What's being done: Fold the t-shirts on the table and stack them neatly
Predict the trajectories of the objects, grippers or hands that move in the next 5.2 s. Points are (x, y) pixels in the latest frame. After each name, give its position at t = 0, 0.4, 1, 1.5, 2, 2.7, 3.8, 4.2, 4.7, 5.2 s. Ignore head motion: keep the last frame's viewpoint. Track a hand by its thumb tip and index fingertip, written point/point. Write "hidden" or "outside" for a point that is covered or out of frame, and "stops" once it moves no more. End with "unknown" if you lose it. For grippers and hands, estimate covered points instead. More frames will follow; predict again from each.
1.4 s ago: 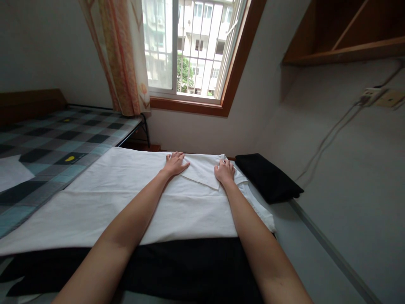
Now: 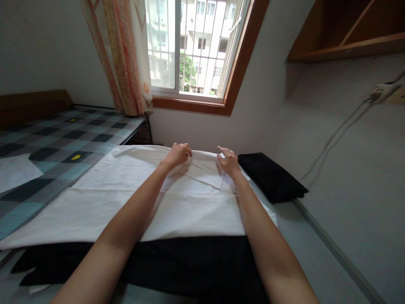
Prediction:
white t-shirt: (172, 196) (174, 200) (173, 201) (168, 198) (173, 196) (167, 196) (160, 200) (158, 199) (158, 202) (158, 205)
left hand: (187, 155)/(191, 159) (201, 168)/(195, 166) (193, 172)/(199, 169) (183, 159)/(184, 157) (140, 157)/(143, 156) (90, 153)/(89, 154) (64, 180)/(74, 182) (62, 188)/(73, 189) (53, 197)/(66, 196) (55, 202)/(65, 202)
right hand: (218, 155)/(217, 148) (209, 163)/(201, 159) (222, 162)/(218, 162) (230, 157)/(228, 155) (232, 156)/(230, 153) (231, 157)/(229, 155) (242, 184)/(241, 185) (244, 188)/(243, 190) (247, 195)/(244, 195) (248, 197)/(249, 198)

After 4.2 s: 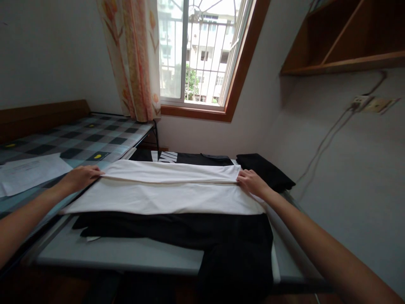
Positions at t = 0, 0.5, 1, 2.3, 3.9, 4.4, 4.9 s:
left hand: (99, 176)/(105, 178) (93, 182)/(100, 183) (98, 184)/(102, 186) (191, 185)/(190, 174) unknown
right hand: (240, 180)/(239, 182) (242, 185)/(240, 186) (243, 187)/(244, 188) (222, 173)/(224, 168) (227, 173)/(231, 168) stops

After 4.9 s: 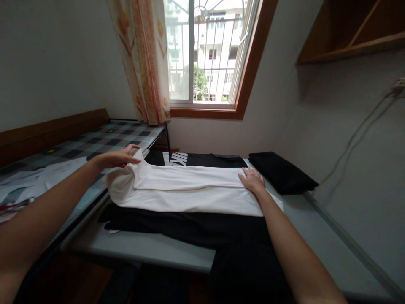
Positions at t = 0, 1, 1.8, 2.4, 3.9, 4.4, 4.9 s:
white t-shirt: (190, 188) (202, 189) stops

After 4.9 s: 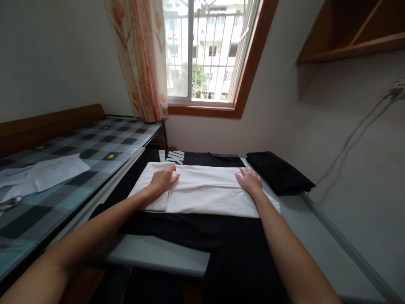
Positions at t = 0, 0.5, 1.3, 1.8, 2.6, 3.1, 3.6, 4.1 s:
left hand: (178, 175)/(175, 170) (174, 182)/(175, 179) (175, 183)/(176, 181) (181, 182)/(180, 179) (183, 183)/(183, 173) (178, 183)/(179, 179) (185, 183)/(185, 180) (184, 183)/(184, 182)
right hand: (237, 174)/(240, 169) (237, 174)/(240, 169) (237, 174)/(240, 169) (238, 174)/(240, 169) (219, 175)/(220, 168) (216, 178)/(217, 171) stops

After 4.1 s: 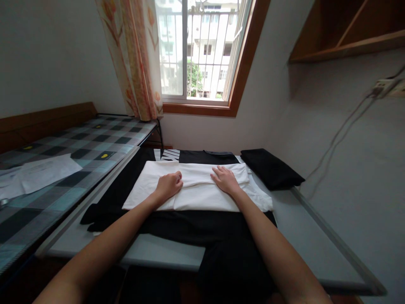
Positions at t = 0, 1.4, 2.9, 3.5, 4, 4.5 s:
white t-shirt: (196, 187) (196, 185) (180, 185) (178, 186) stops
left hand: (180, 181)/(180, 179) (180, 181)/(180, 180) (179, 181)/(180, 177) (186, 181)/(186, 179) (194, 206)/(194, 203) (187, 203)/(186, 206)
right hand: (212, 175)/(212, 169) (250, 183)/(255, 185) (196, 161)/(198, 162) (189, 160)/(191, 163) stops

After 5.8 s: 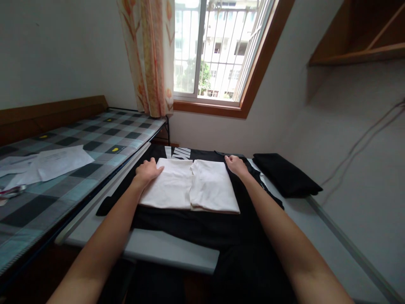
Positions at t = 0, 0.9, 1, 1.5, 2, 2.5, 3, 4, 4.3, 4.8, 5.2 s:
white t-shirt: (191, 184) (190, 184) (193, 183) (203, 181) (203, 181) (203, 182) (204, 181) (204, 181) (199, 177) (183, 179) (181, 180)
left hand: (164, 168)/(155, 165) (163, 171)/(156, 170) (166, 169)/(160, 167) (171, 169)/(169, 162) (188, 176)/(190, 167) unknown
right hand: (224, 157)/(225, 163) (221, 176)/(225, 175) (225, 174)/(228, 172) (234, 173)/(236, 172) (220, 172)/(222, 165) (211, 181)/(212, 170) (234, 168)/(233, 166) (238, 170)/(238, 172) (215, 150)/(218, 142) (198, 172)/(198, 164) (192, 177)/(192, 168)

